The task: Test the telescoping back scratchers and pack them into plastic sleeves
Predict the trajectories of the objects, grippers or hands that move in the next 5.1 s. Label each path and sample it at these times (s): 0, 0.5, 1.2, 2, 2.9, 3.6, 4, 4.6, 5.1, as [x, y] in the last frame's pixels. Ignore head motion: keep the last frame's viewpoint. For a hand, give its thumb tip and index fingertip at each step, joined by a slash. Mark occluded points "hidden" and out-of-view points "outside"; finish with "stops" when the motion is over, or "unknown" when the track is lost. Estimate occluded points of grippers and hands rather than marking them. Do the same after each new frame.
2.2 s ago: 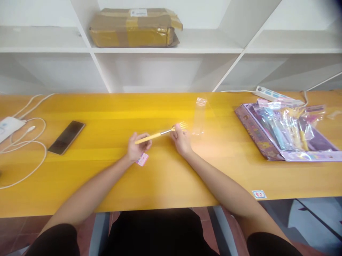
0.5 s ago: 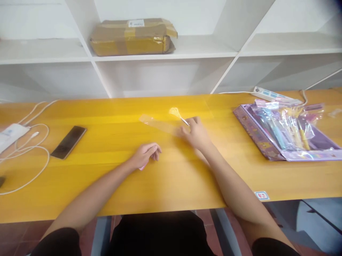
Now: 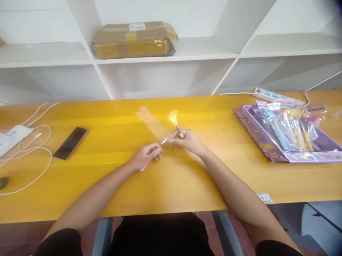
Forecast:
yellow back scratcher: [178, 130] [175, 132] [171, 134] [169, 137] [153, 134] [148, 135] [136, 137] [138, 132] [139, 129]
clear plastic sleeve: [157, 128] [145, 132] [127, 132] [136, 132] [134, 131] [125, 133] [128, 131] [134, 129] [139, 129]
left hand: [161, 149]/[161, 153] [160, 148]/[157, 146] [140, 131]/[140, 134] [145, 132]/[143, 134] [143, 132]/[142, 133] [144, 131]/[146, 132] [160, 146]/[160, 145] [159, 144]/[159, 145] [154, 139]/[156, 137]

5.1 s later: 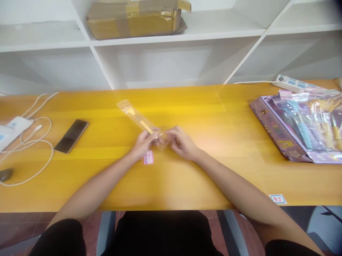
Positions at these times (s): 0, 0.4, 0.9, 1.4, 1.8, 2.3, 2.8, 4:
yellow back scratcher: [142, 122] [148, 125] [153, 122] [152, 123] [153, 124] [153, 124] [138, 121] [145, 121]
clear plastic sleeve: [141, 122] [147, 123] [151, 118] [149, 117] [150, 119] [150, 119] [138, 121] [143, 119]
small pink label card: [149, 157] [149, 157] [149, 157] [149, 157] [149, 157] [149, 157] [149, 157] [170, 142]
left hand: [158, 133]/[160, 131] [159, 134]/[160, 130] [161, 141]/[165, 139] [167, 146]/[167, 137] [167, 145]/[166, 140] [166, 141]/[164, 140] [152, 128]/[152, 126] [159, 138]/[156, 138]
right hand: [170, 141]/[164, 134] [166, 147]/[163, 146] [163, 145]/[164, 145] [165, 142]/[167, 140] [165, 143]/[165, 148] [166, 136]/[170, 147] [155, 166]/[149, 159] [170, 146]/[168, 135]

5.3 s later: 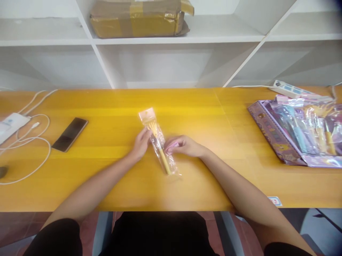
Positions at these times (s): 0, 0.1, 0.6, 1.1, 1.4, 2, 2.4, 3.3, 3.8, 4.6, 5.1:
yellow back scratcher: [160, 149] [159, 157] [162, 175] [161, 183] [162, 184] [163, 188] stops
clear plastic sleeve: [159, 146] [158, 155] [163, 176] [162, 183] [163, 184] [164, 188] stops
small pink label card: [172, 146] [171, 152] [170, 137] [169, 136] [169, 135] [168, 138] [166, 141] [164, 147] stops
left hand: [153, 130]/[155, 131] [147, 126]/[148, 126] [157, 133]/[159, 134] [158, 134]/[161, 142] [158, 134]/[164, 142] [160, 137]/[168, 143] [159, 137]/[167, 148] [160, 139]/[161, 151] [159, 139]/[161, 149] [159, 138]/[164, 147] [159, 137]/[167, 142]
right hand: [168, 152]/[166, 153] [170, 160]/[166, 159] [168, 141]/[166, 137] [172, 136]/[166, 129] [172, 136]/[173, 133] [170, 137]/[172, 134] [170, 139]/[165, 136] [170, 147]/[159, 141] [170, 147]/[163, 142] [171, 145]/[162, 142] [173, 142]/[166, 142]

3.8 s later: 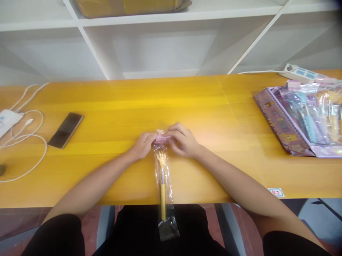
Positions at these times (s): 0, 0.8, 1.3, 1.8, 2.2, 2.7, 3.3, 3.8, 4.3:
yellow back scratcher: [163, 185] [163, 184] [163, 184] [162, 185] [151, 184] [150, 184] [150, 182] [154, 173] [154, 174]
clear plastic sleeve: [164, 185] [164, 184] [164, 184] [163, 184] [152, 183] [151, 182] [151, 181] [155, 174] [155, 175]
small pink label card: [162, 140] [161, 142] [162, 142] [161, 143] [160, 143] [159, 144] [159, 142] [162, 133] [161, 133]
left hand: [157, 133]/[161, 143] [157, 131]/[163, 141] [158, 131]/[166, 135] [158, 131]/[168, 135] [159, 131]/[166, 136] [159, 131]/[165, 136] [157, 129]/[164, 135] [165, 134]/[166, 133] [165, 136]/[166, 133]
right hand: [170, 140]/[162, 136] [170, 139]/[160, 136] [173, 136]/[165, 136] [172, 137]/[165, 139] [172, 138]/[165, 140] [169, 140]/[163, 140] [166, 136]/[166, 123] [169, 130]/[169, 132] [167, 136]/[166, 135]

